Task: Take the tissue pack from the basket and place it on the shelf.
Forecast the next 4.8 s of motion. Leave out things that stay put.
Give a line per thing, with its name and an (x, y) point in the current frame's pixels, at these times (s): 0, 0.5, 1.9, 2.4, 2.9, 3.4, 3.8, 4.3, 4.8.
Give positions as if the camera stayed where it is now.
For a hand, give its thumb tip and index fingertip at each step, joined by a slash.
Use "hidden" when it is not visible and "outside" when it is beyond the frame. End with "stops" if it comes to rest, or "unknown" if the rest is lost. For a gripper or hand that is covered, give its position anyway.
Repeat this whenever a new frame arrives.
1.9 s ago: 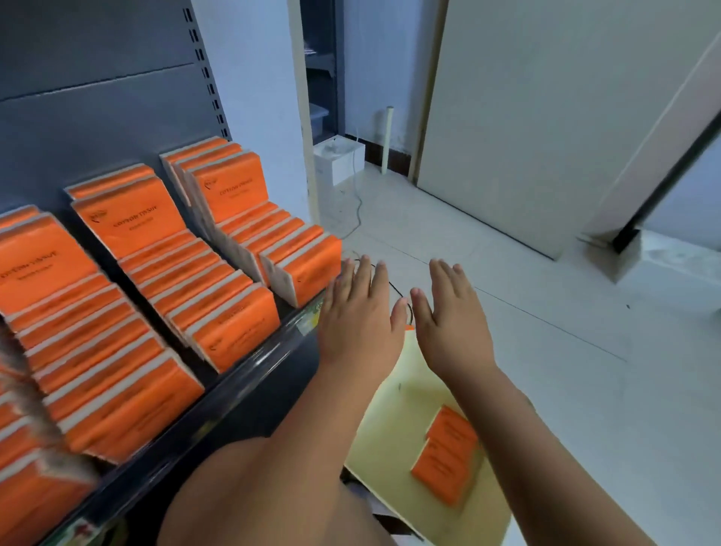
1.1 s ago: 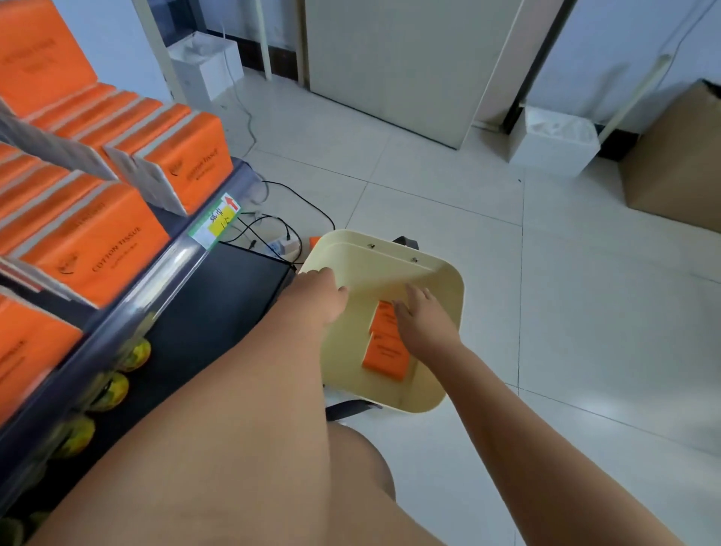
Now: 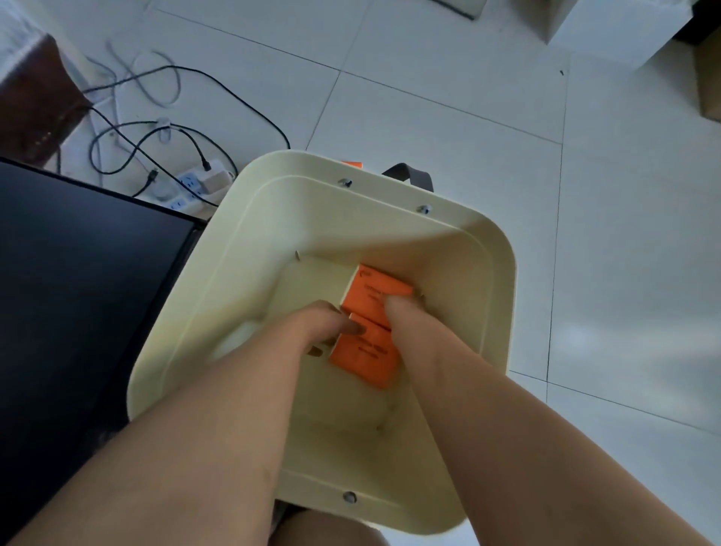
orange tissue pack: (365, 351) (356, 351) (252, 264) hidden hidden hidden hidden hidden hidden
orange tissue pack: (377, 295) (337, 286) (274, 143) hidden hidden hidden hidden hidden hidden
left hand: (363, 331)/(349, 327) (338, 352)/(335, 338) (192, 266)/(191, 224) unknown
right hand: (387, 293)/(382, 299) (345, 294)/(353, 303) (319, 163)/(323, 143) unknown

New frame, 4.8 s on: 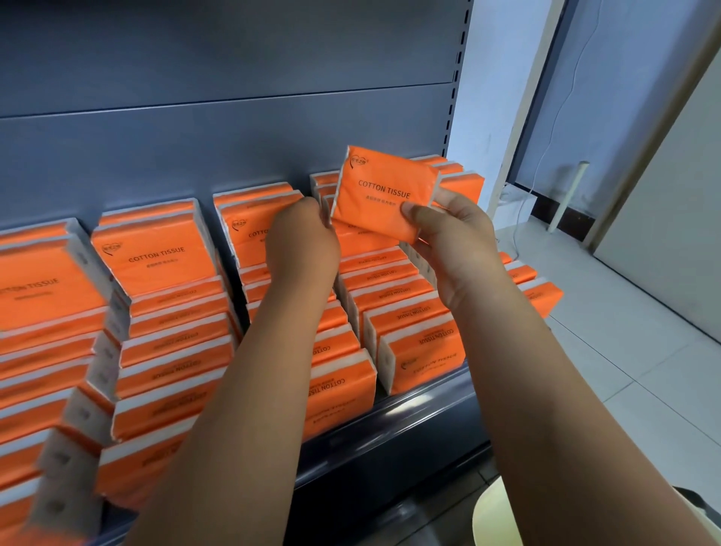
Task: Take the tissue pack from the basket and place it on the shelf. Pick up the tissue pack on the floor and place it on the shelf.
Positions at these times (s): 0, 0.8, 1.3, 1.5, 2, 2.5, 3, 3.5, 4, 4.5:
orange tissue pack: (363, 236) (372, 218) stops
orange tissue pack: (385, 194) (276, 220) (272, 237) (278, 240) stops
orange tissue pack: hidden hidden hidden hidden hidden hidden (521, 454) (521, 454) (521, 454) (544, 452)
left hand: (313, 217)/(322, 225) (221, 242)/(226, 229) (226, 231)/(225, 259) (240, 227)/(238, 266) (242, 230)/(235, 244) (261, 222)/(235, 202) (429, 225)/(402, 191) (683, 358)/(661, 326) (552, 413)/(550, 410) (547, 454)/(531, 439)
right hand: (404, 209)/(412, 195) (304, 224)/(297, 195) (288, 246)/(287, 246) (285, 250)/(284, 238) (293, 245)/(294, 259) (325, 226)/(331, 264) (550, 174)/(540, 150) (686, 337)/(666, 337) (559, 379)/(561, 373) (543, 424)/(545, 403)

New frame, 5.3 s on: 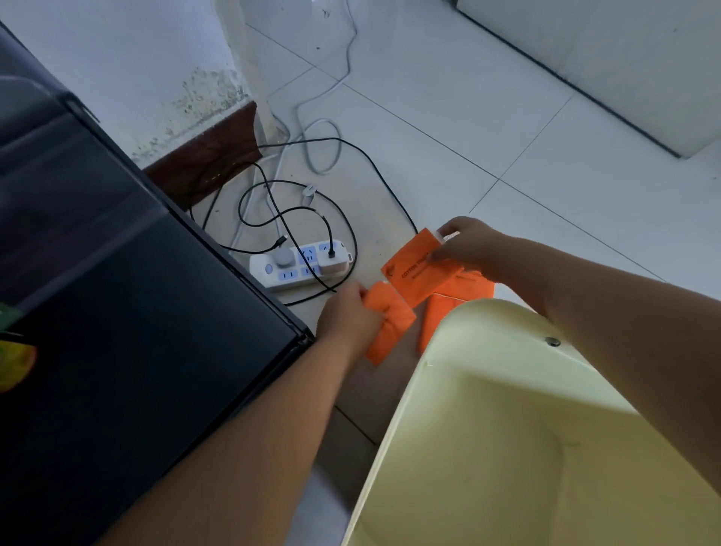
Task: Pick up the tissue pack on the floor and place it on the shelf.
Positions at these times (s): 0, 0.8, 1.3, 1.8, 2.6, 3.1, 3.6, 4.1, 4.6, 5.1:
orange tissue pack: (385, 321) (373, 268) hidden hidden hidden hidden hidden hidden hidden hidden
orange tissue pack: (421, 268) (474, 205) hidden hidden hidden hidden hidden hidden hidden hidden
left hand: (378, 310)/(374, 298) (363, 256)/(365, 218) unknown
right hand: (428, 259)/(435, 239) (494, 214)/(496, 187) unknown

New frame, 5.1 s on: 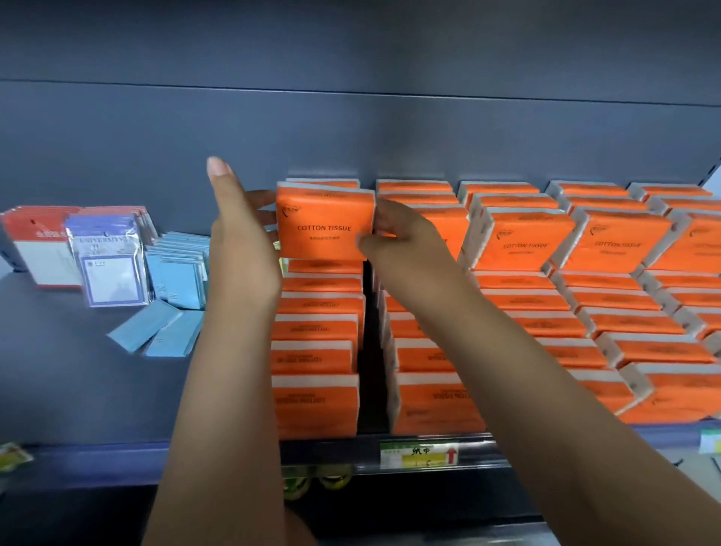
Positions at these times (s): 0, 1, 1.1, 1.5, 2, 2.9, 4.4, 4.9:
orange tissue pack: (326, 223) (326, 238) (326, 239) (337, 241) stops
left hand: (206, 160)/(292, 193) (266, 182)/(297, 216) (273, 186)/(288, 211) (339, 183)/(316, 170) outside/(700, 248) outside outside outside
right hand: (368, 241)/(351, 227) (351, 244)/(348, 247) (354, 241)/(357, 250) (497, 230)/(493, 208) outside outside outside outside

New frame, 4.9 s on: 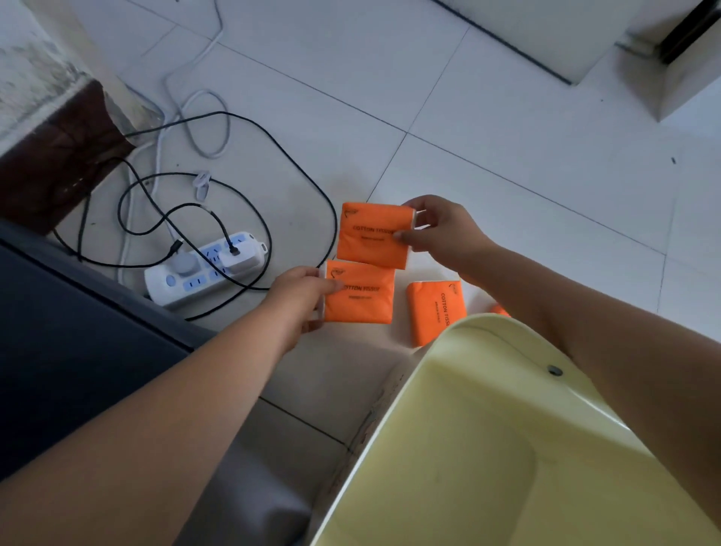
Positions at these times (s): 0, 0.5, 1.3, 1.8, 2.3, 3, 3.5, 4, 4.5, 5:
orange tissue pack: (359, 293) (338, 245) hidden hidden hidden hidden hidden hidden hidden hidden
orange tissue pack: (375, 235) (456, 43) hidden hidden hidden hidden hidden hidden hidden hidden
left hand: (339, 285)/(332, 277) (296, 232)/(280, 213) unknown
right hand: (399, 239)/(402, 217) (501, 103)/(501, 40) unknown

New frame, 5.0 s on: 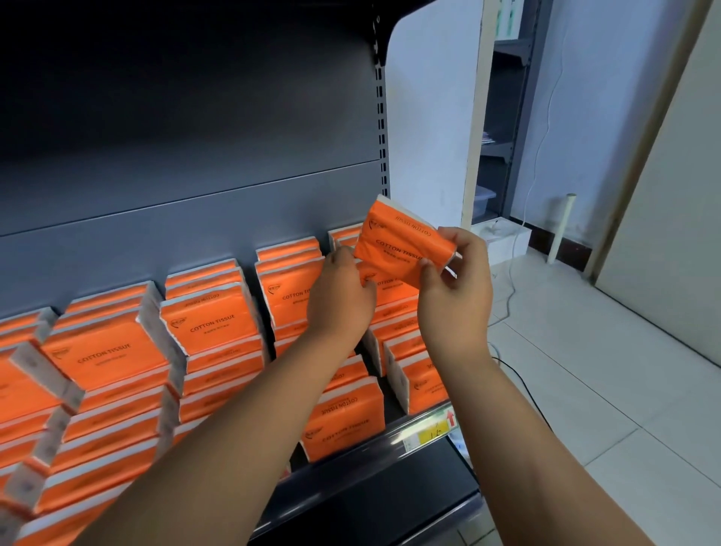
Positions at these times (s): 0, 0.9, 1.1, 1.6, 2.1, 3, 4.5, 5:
orange tissue pack: (406, 242) (286, 299) (284, 307) (282, 309) (289, 308) (273, 314) hidden hidden
left hand: (371, 277)/(362, 261) (262, 305)/(274, 309) (258, 293)/(274, 314) (275, 309)/(270, 287) (280, 314)/(272, 288) (280, 346)/(269, 305) outside unknown
right hand: (430, 261)/(438, 234) (323, 302)/(322, 255) (320, 310)/(325, 251) (301, 303)/(333, 251) (309, 311)/(339, 257) (295, 336)/(339, 292) outside unknown

